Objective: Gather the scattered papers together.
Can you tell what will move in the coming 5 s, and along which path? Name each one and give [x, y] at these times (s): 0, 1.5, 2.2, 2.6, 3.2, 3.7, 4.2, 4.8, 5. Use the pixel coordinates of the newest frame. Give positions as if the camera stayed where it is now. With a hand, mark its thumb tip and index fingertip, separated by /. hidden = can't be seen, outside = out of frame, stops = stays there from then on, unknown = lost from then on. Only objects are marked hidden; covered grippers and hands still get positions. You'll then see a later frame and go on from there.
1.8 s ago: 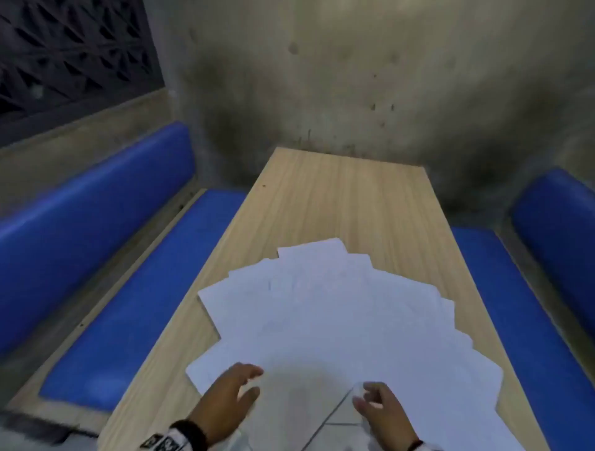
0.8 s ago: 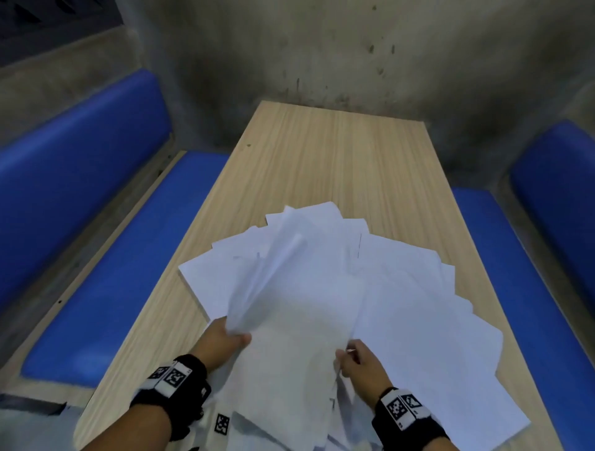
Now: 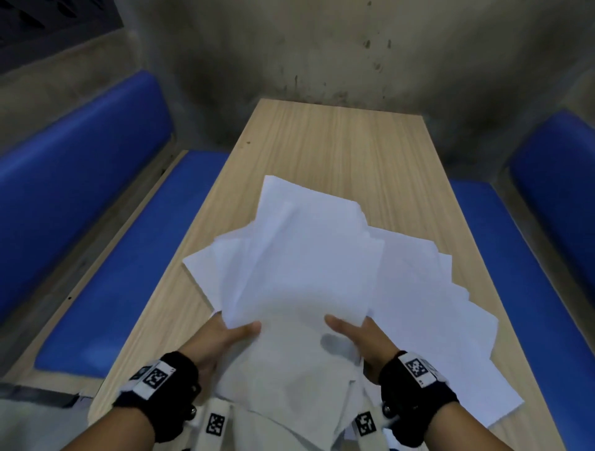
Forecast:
white paper sheets: [316, 307] [367, 323] [338, 314] [334, 308] [331, 307] [346, 321] [343, 318] [333, 316] [338, 317]
left hand: [263, 325]/[263, 309] [304, 322]/[303, 329] [252, 314]/[232, 321] [228, 305]/[217, 288] [253, 302]/[242, 273] [298, 333]/[295, 301] [287, 330]/[285, 318] [241, 341]/[238, 329] [246, 338]/[245, 330]
right hand: [325, 313]/[327, 308] [457, 386]/[466, 383] [410, 356]/[412, 345] [398, 359]/[398, 349] [392, 343]/[389, 338] [385, 330]/[376, 357] [392, 332]/[389, 329] [427, 336]/[446, 324] [445, 353]/[457, 359]

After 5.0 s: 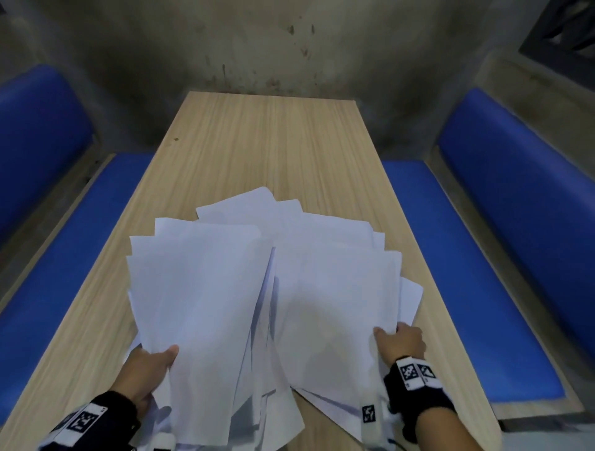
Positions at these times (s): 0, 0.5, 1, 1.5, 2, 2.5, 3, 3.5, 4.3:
white paper sheets: [270, 312] [255, 308] [252, 308] [249, 310] [241, 306] [261, 306] [286, 287] [288, 285] [301, 286]
left hand: [175, 350]/[176, 341] [159, 352]/[158, 346] [143, 357]/[140, 348] [156, 361]/[155, 357] [136, 356]/[135, 353] [202, 315]/[220, 319] [209, 300]/[193, 296] [198, 293]/[188, 288] [238, 269]/[208, 262]
right hand: [378, 328]/[391, 331] [377, 323]/[409, 299] [398, 308]/[391, 295] [311, 309]/[327, 292] [365, 288]/[362, 273] [292, 317]/[300, 296] [360, 312]/[359, 305] [364, 315]/[366, 308] [363, 315]/[360, 308]

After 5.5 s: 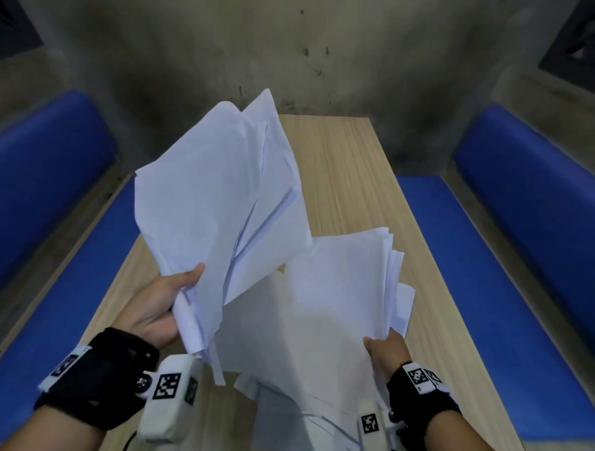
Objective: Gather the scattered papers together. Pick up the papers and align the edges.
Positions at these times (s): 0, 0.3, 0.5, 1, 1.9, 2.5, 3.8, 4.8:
white paper sheets: [274, 274] [277, 288] [285, 325] [290, 336] [286, 317] [317, 327] [278, 259] [294, 268]
left hand: [217, 270]/[228, 260] [225, 312]/[233, 298] [213, 332]/[213, 317] [213, 319]/[199, 331] [218, 323]/[222, 306] [283, 329]/[282, 318] [248, 269]/[238, 228] [270, 224]/[270, 224]
right hand: [370, 342]/[365, 332] [353, 347]/[354, 339] [352, 343]/[351, 331] [353, 346]/[348, 337] [401, 322]/[417, 328] [360, 335]/[361, 321] [329, 276]/[341, 247] [349, 291]/[381, 263]

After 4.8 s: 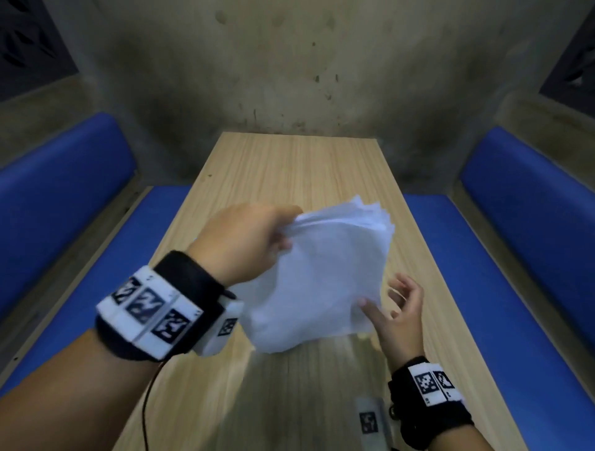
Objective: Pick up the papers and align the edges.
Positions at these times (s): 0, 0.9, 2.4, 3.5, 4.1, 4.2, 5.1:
white paper sheets: [311, 277] [288, 298] [294, 300] [296, 286] [296, 289] [294, 291] [293, 281]
left hand: [290, 237]/[290, 236] [222, 307]/[192, 281] [277, 274]/[290, 270] [251, 245]/[206, 192] [237, 248]/[234, 217] [232, 254]/[216, 216] [241, 277]/[249, 253]
right hand: [360, 302]/[390, 276] [354, 307]/[370, 282] [361, 279]/[383, 248] [347, 257]/[392, 206] [354, 258]/[380, 215] [360, 261]/[385, 223] [344, 274]/[348, 256]

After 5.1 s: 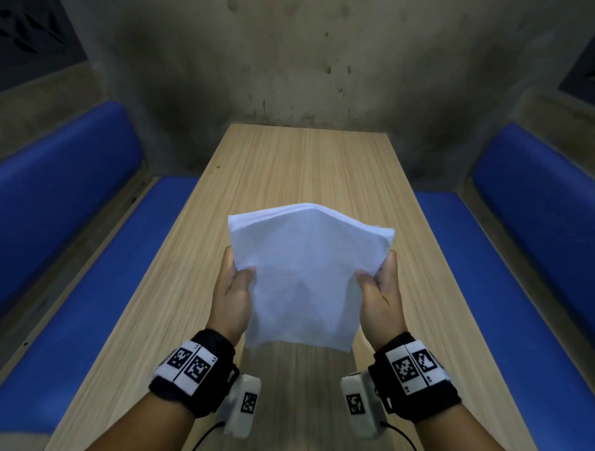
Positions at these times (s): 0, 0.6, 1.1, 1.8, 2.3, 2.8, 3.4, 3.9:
white paper sheets: [307, 274] [305, 274] [305, 275] [304, 273] [308, 264] [307, 273] [307, 267] [304, 323]
left hand: [254, 268]/[262, 245] [248, 268]/[252, 245] [250, 267]/[259, 236] [245, 234]/[258, 202] [251, 264]/[252, 256] [258, 289]/[252, 272] [257, 286]/[251, 262] [263, 320]/[254, 312]
right hand: [359, 269]/[364, 251] [361, 266]/[371, 236] [358, 273]/[366, 240] [373, 244]/[372, 207] [363, 268]/[361, 254] [352, 294]/[360, 263] [353, 297]/[363, 274] [346, 328]/[351, 320]

